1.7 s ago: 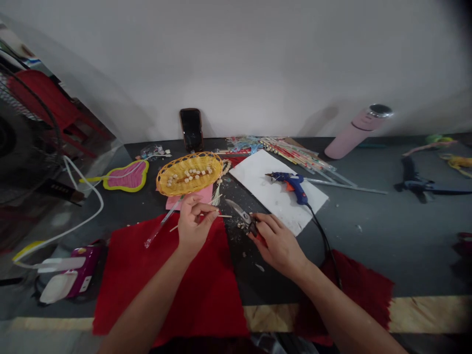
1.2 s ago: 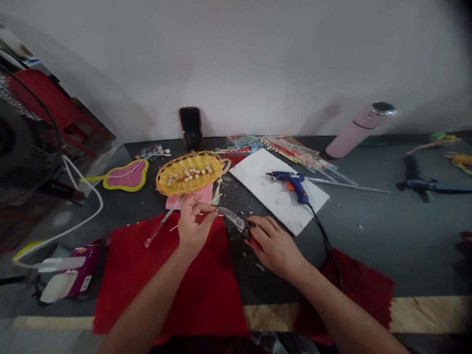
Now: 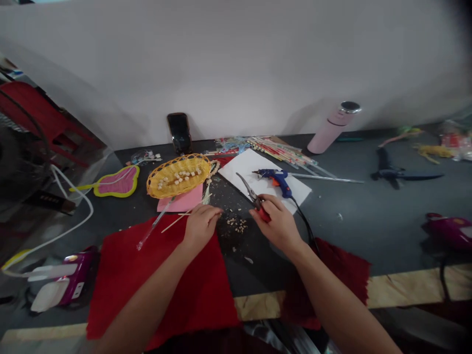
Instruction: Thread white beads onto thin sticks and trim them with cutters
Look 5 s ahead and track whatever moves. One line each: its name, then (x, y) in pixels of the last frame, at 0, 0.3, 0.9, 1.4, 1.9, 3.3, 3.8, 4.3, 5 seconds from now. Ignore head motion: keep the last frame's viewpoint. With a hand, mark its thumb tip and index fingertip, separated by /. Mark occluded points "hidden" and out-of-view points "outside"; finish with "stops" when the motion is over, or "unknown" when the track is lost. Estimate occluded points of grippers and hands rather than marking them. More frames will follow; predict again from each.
red-handled cutters: (257, 202) (254, 202) (254, 205) (245, 212) (236, 219) (231, 221) stops
left hand: (218, 214)/(225, 211) (227, 207)/(232, 205) (232, 205)/(236, 208) (211, 207)/(210, 202) (206, 205)/(205, 204) stops
right hand: (254, 210)/(258, 213) (252, 213)/(256, 214) (252, 214)/(255, 215) (246, 223)/(246, 220) (243, 230)/(239, 227) (234, 235)/(234, 232) (234, 234)/(233, 233) (234, 235)/(232, 232) (238, 234)/(230, 214)

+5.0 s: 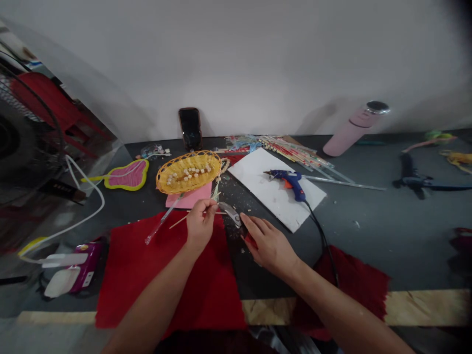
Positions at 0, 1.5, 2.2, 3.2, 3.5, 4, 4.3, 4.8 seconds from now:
red-handled cutters: (240, 224) (272, 207) (326, 218) (284, 216) (286, 220) stops
thin wooden stick: (206, 212) (209, 212) (209, 218) (210, 238) (211, 236) (211, 237) (222, 234) (223, 234)
small white bead: hidden hidden hidden hidden hidden (233, 212) (236, 223) (232, 232)
left hand: (215, 206)/(216, 205) (226, 209)/(229, 208) (223, 215)/(226, 214) (222, 220)/(224, 208) (222, 219)/(224, 210) (223, 221)/(225, 218) (228, 228)/(229, 226) (230, 234)/(229, 235)
right hand: (248, 236)/(240, 215) (264, 215)/(268, 199) (322, 225)/(331, 228) (273, 223)/(278, 220) (245, 210)/(233, 207) (236, 215)/(232, 216) (239, 224)/(237, 222) (235, 234)/(232, 233)

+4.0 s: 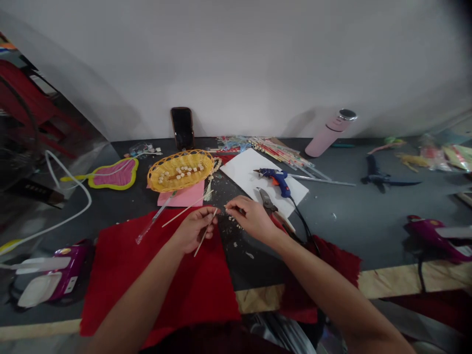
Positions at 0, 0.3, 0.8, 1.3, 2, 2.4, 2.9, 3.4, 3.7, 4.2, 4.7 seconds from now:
thin wooden stick: (206, 232) (216, 228) stops
small white bead: (226, 207) (230, 217) (226, 225) (226, 229) (226, 230) (225, 227) stops
left hand: (217, 216)/(218, 213) (222, 221)/(222, 220) (224, 228)/(223, 228) (221, 229)/(224, 232) (224, 230)/(223, 235) (223, 229)/(225, 233) stops
right hand: (228, 210)/(225, 211) (232, 217)/(230, 216) (229, 226)/(226, 226) (229, 233)/(227, 229) (228, 235)/(223, 228) (230, 228)/(225, 225) (229, 225)/(225, 224) stops

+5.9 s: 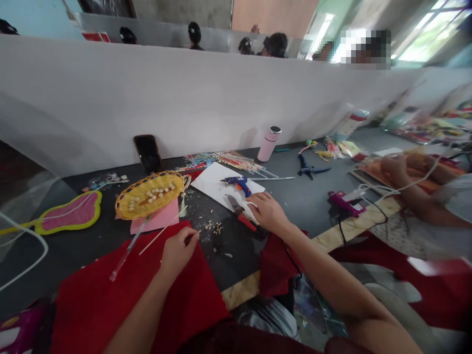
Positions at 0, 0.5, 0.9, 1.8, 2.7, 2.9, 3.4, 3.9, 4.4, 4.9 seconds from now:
red-handled cutters: (243, 214) (242, 212) (238, 201) (219, 214) (212, 223) (211, 223) (214, 227) stops
thin wooden stick: (189, 240) (189, 241) (181, 224) (169, 222) (180, 221) (181, 221) (185, 223) stops
left hand: (197, 234)/(197, 236) (198, 234)/(198, 236) (192, 219)/(194, 219) (184, 211)/(184, 211) (191, 216)/(191, 216) (192, 217)/(192, 217) (194, 219)/(195, 220) (196, 218)/(195, 224) (196, 218)/(196, 224) (194, 218)/(193, 227)
right hand: (249, 207)/(245, 204) (245, 221)/(246, 217) (238, 212)/(234, 204) (229, 225)/(216, 219) (222, 232)/(211, 228) (223, 232)/(213, 227) (224, 236)/(208, 219) (223, 233)/(209, 215) (225, 235)/(210, 220) (226, 231)/(211, 213)

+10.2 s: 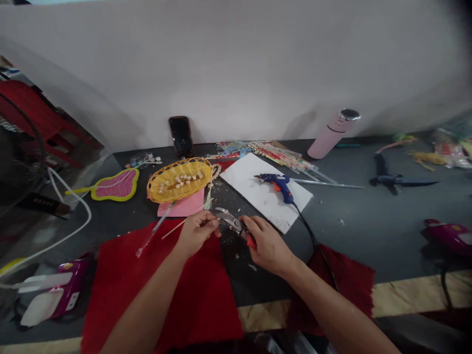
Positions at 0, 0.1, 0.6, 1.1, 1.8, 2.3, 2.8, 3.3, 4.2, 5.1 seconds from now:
red-handled cutters: (243, 230) (243, 230) (243, 230) (243, 227) (243, 231) (246, 232) (243, 232) (243, 226) (243, 231) (256, 211)
right hand: (253, 242)/(238, 220) (253, 243)/(238, 220) (254, 241)/(237, 218) (253, 240)/(241, 217) (255, 242)/(239, 219) (254, 243)/(238, 220) (253, 242)/(237, 220) (253, 239)/(241, 215) (254, 243)/(239, 219) (257, 221)/(251, 206)

